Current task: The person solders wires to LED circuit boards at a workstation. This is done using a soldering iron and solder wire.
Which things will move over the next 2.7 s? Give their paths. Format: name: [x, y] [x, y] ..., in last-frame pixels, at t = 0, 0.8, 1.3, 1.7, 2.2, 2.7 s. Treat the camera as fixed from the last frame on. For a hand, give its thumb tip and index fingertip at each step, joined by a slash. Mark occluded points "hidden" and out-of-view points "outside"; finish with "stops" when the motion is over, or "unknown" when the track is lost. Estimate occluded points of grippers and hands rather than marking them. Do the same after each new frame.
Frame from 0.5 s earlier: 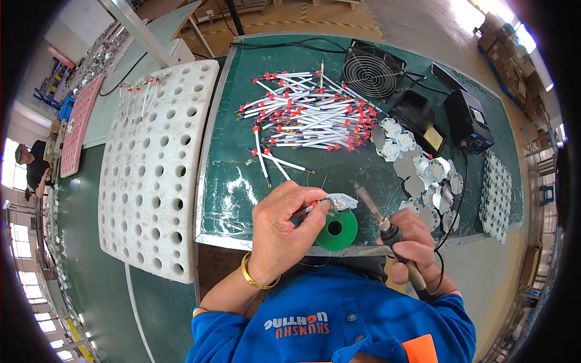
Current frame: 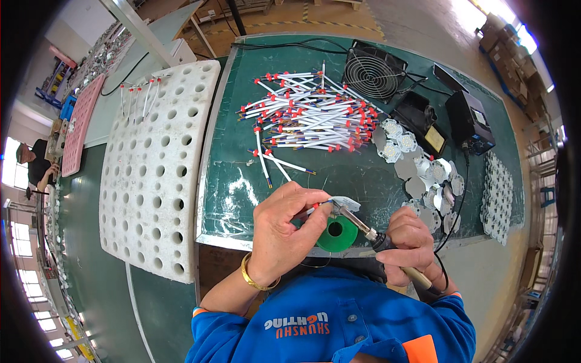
soldering iron: [383, 243] [384, 243] [379, 237] [372, 182] [365, 178] [362, 177]
white wire with red connector: [307, 212] [307, 212] [304, 206] [311, 201] [319, 195] hidden
left hand: [325, 208]/[327, 198] [324, 208]/[326, 197] [322, 203]/[323, 197] [320, 194]/[322, 190] [323, 199]/[320, 178] [330, 201]/[332, 195]
right hand: [385, 257]/[379, 258] [388, 258]/[380, 260] [381, 248]/[373, 250] [346, 204]/[360, 192] [351, 193]/[359, 188] [348, 199]/[358, 189]

